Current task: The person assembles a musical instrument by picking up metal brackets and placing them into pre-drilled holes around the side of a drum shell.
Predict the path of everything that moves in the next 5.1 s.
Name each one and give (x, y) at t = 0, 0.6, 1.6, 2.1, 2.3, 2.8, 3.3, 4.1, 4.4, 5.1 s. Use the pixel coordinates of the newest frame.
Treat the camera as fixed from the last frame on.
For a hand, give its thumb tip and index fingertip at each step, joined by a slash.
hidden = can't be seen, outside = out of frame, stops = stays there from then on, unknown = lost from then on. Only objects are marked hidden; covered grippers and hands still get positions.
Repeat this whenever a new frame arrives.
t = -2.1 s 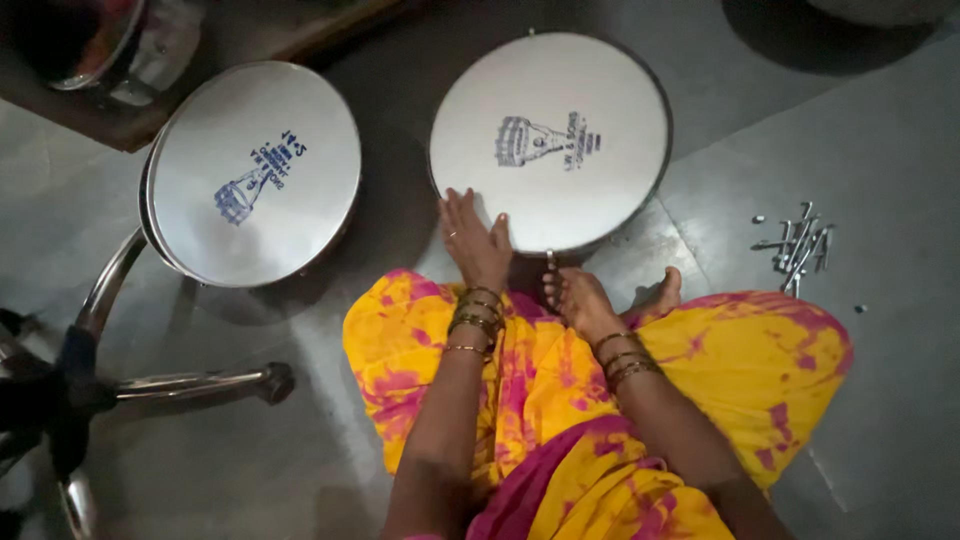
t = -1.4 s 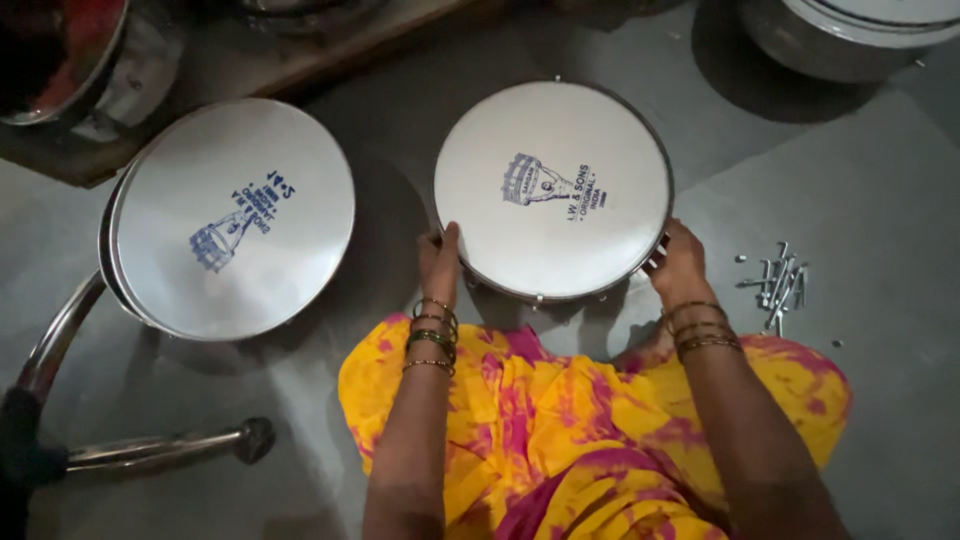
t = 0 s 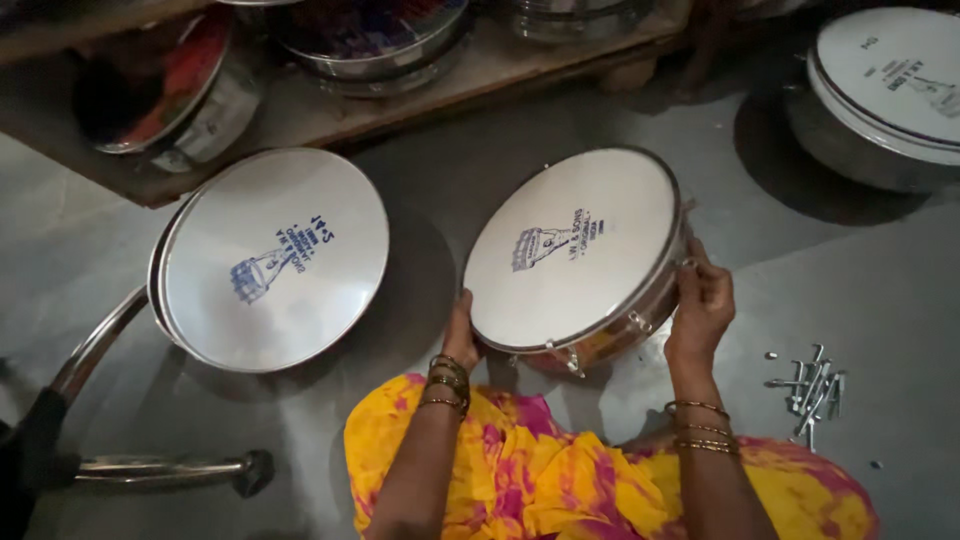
steel drum with white head: (578, 258) (558, 238) (507, 266) (513, 264) (517, 263) (503, 255) (512, 245) (529, 274) (535, 279) (602, 329)
left hand: (466, 288)/(485, 292) (481, 306)/(513, 313) (478, 234)/(451, 198) (480, 253)/(464, 210) (484, 222)/(459, 187) (473, 236)/(431, 192) (469, 280)/(444, 246) (465, 335)/(457, 294) (473, 323)/(466, 289) (568, 358)/(542, 303)
right hand: (685, 264)/(689, 257) (613, 206)/(641, 166) (508, 276)/(516, 239) (566, 318)/(583, 263) (564, 337)/(581, 290) (702, 330)/(714, 285) (800, 343)/(802, 320) (583, 133)/(564, 134) (587, 158)/(587, 150) (621, 221)/(604, 232)

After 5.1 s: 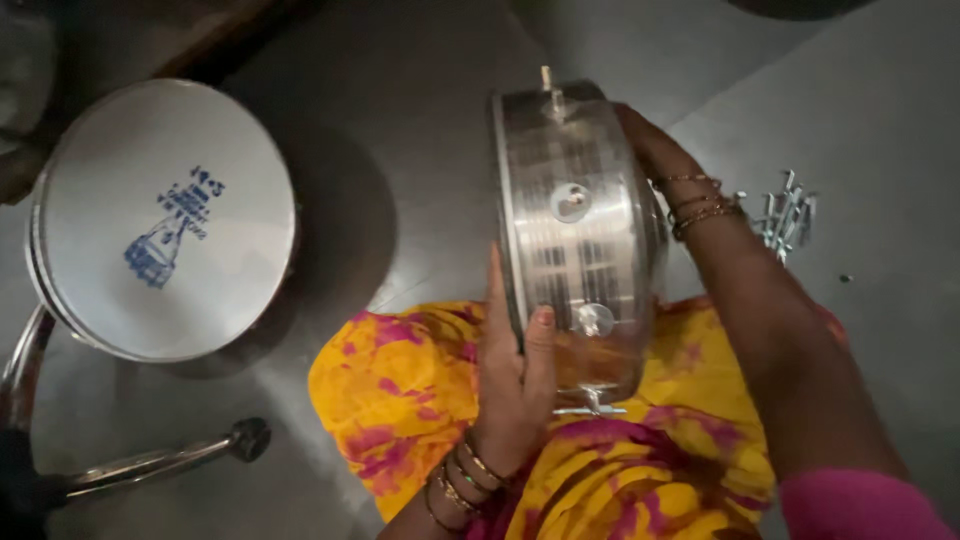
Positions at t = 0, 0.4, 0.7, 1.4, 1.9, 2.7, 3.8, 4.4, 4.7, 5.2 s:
steel drum with white head: (576, 247) (560, 243) (559, 239) (577, 235) (596, 252) (581, 261) (563, 270) (572, 259) stops
metal hook bolt bracket: hidden hidden hidden hidden hidden (728, 261) hidden (597, 301) (577, 312) (577, 306)
left hand: (538, 311)/(496, 247) (512, 312)/(468, 253) (512, 302)/(466, 244) (530, 294)/(488, 227) (555, 313)/(515, 241) (540, 298)/(495, 228) (544, 294)/(500, 227) (539, 319)/(507, 236) (558, 323)/(523, 251) (533, 321)/(522, 292)
right hand: (578, 103)/(562, 120) (767, 173)/(765, 161) (787, 238)/(785, 226) (796, 261)/(807, 260) (808, 296)/(795, 297) (725, 277)/(709, 242) (621, 316)/(622, 289) (627, 297)/(621, 243) (615, 307)/(607, 254) (631, 298)/(632, 295)

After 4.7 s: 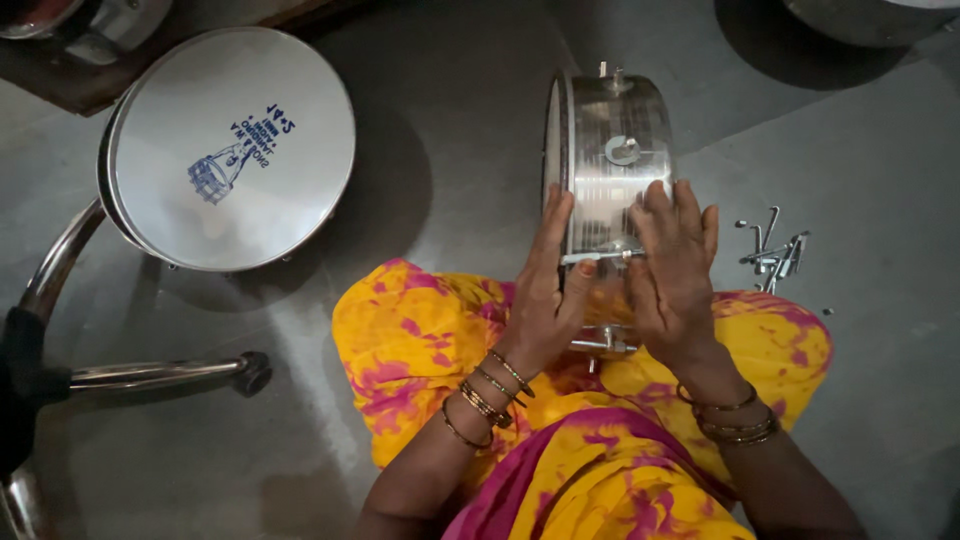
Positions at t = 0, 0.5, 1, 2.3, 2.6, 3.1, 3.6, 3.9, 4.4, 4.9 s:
steel drum with white head: (609, 210) (611, 212) (617, 207) (623, 213) stops
left hand: (588, 261)/(565, 199) (565, 260)/(557, 237) (570, 251)/(555, 236) (580, 282)/(554, 246) (584, 284)/(558, 253) stops
right hand: (634, 259)/(636, 208) (649, 252)/(650, 249) (645, 255)/(660, 234) (646, 268)/(652, 254) (648, 275)/(677, 235) (664, 257)/(726, 185) (646, 274)/(657, 269) (643, 270)/(652, 257) (653, 274)/(655, 256) (654, 273)/(660, 256)

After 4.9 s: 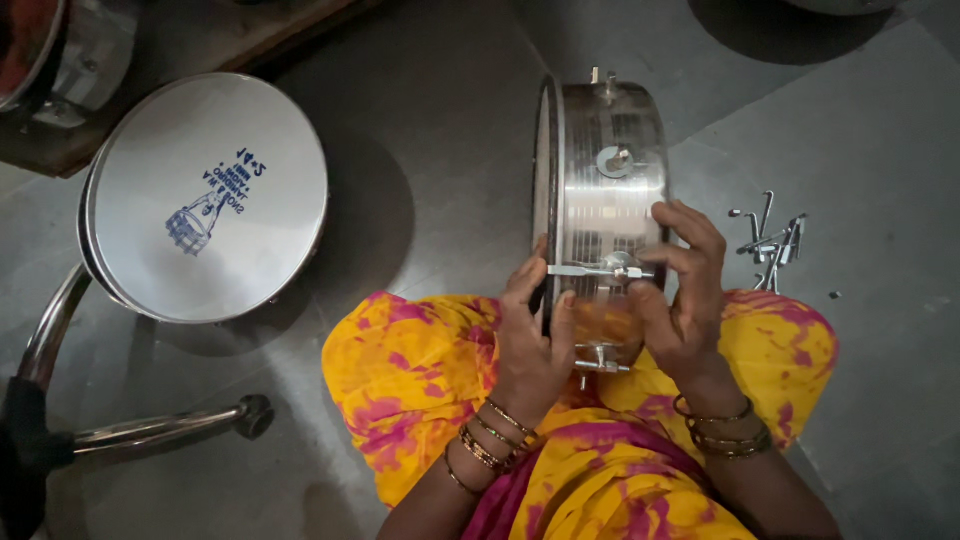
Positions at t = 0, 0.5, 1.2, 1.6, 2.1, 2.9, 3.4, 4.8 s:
steel drum with white head: (602, 222) (602, 223) (607, 223) (603, 227) (605, 227) (615, 215) (626, 216) (640, 232)
metal hook bolt bracket: (597, 272) (597, 275) (601, 275) (599, 277) (599, 283) (618, 290) (635, 295) (635, 295)
left hand: (568, 299)/(539, 266) (569, 301)/(541, 266) (571, 304)/(544, 267) (570, 304)/(544, 271) (574, 307)/(546, 276) (583, 239)/(547, 182) (576, 246)/(545, 188) (595, 244)/(568, 183)
right hand: (637, 278)/(641, 259) (631, 280)/(639, 265) (634, 279)/(637, 266) (634, 282)/(639, 265) (633, 284)/(639, 275) (635, 291)/(644, 279) (788, 236)/(788, 217) (802, 169)/(800, 168)

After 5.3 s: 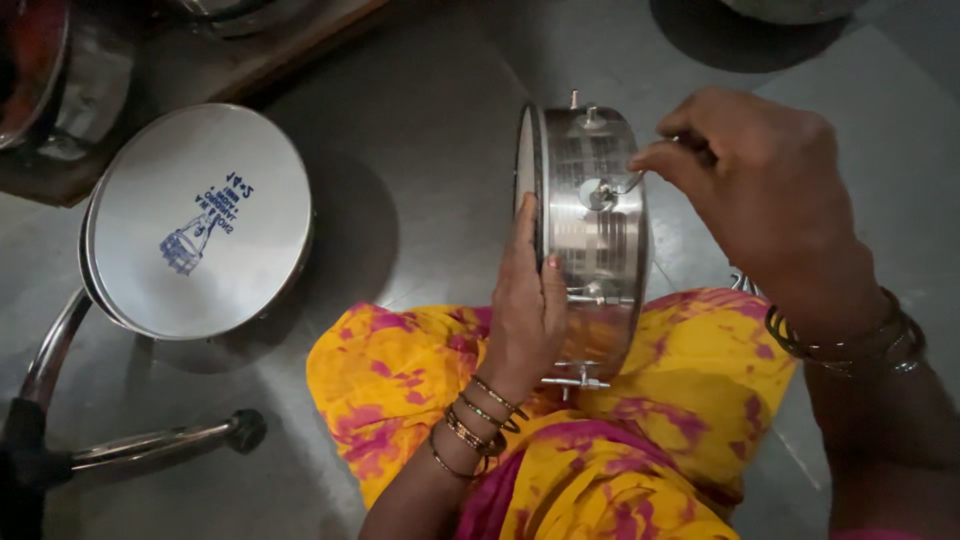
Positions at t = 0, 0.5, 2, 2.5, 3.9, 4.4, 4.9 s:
steel drum with white head: (582, 243) (577, 239) (571, 240) (576, 242) (552, 232) (555, 238) (560, 236)
metal hook bolt bracket: (636, 179) (603, 176) (570, 197) (577, 201) (549, 193) (559, 200) (565, 197)
left hand: (553, 257)/(525, 198) (548, 260)/(523, 200) (549, 263)/(509, 197) (550, 267)/(518, 197) (528, 243)/(487, 168) (531, 243)/(495, 170) (534, 242)/(498, 170)
right hand: (632, 161)/(675, 142) (586, 158)/(620, 143) (621, 181)/(634, 163) (631, 183)/(631, 183) (591, 170)/(609, 109) (605, 166)/(654, 83) (606, 171)/(647, 101)

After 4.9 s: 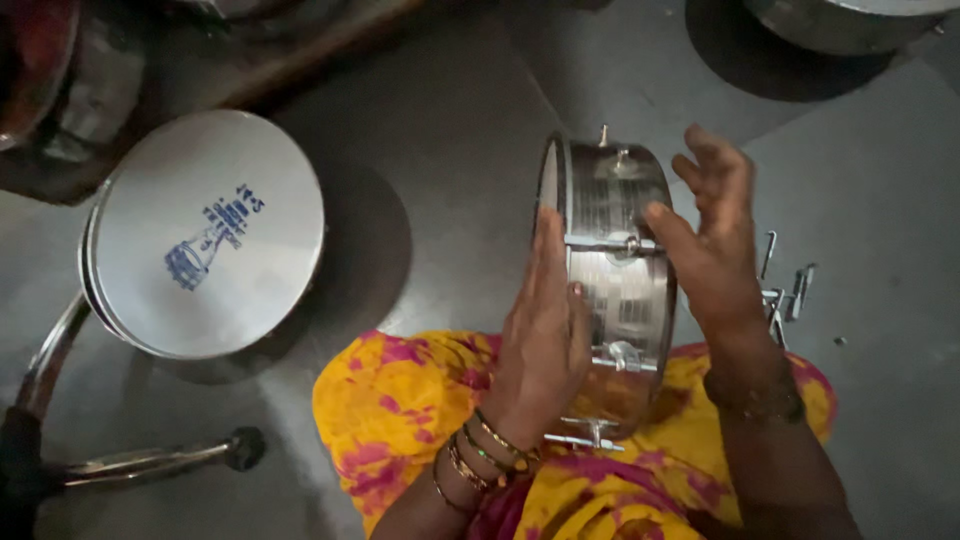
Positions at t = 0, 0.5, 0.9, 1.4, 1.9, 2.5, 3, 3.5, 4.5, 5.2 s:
steel drum with white head: (606, 288) (605, 290) (608, 291) (605, 291) (610, 294) (608, 292) (604, 296) (588, 310) (586, 286) (600, 287)
metal hook bolt bracket: (615, 363) (615, 363) (615, 363) (615, 363) (615, 363) (615, 363) (615, 363) (615, 363) (581, 315) (595, 304)
metal hook bolt bracket: (610, 245) (604, 242) (612, 247) (602, 246) (607, 250) (601, 247) (587, 221) (607, 228) (605, 200) (605, 200)
left hand: (576, 291)/(544, 213) (571, 286)/(536, 209) (576, 290)/(544, 212) (577, 289)/(535, 219) (578, 290)/(538, 220) (573, 291)/(537, 223) (564, 254)/(521, 190) (575, 169)/(556, 128) (567, 159)/(539, 107) (555, 167)/(536, 125)
right hand: (654, 219)/(701, 149) (641, 263)/(645, 231) (646, 264)/(654, 232) (650, 241)/(642, 238) (646, 263)/(650, 227) (642, 252)/(636, 238) (634, 220)/(626, 220) (620, 249)/(624, 215) (623, 325)/(617, 311) (714, 247)/(696, 235)

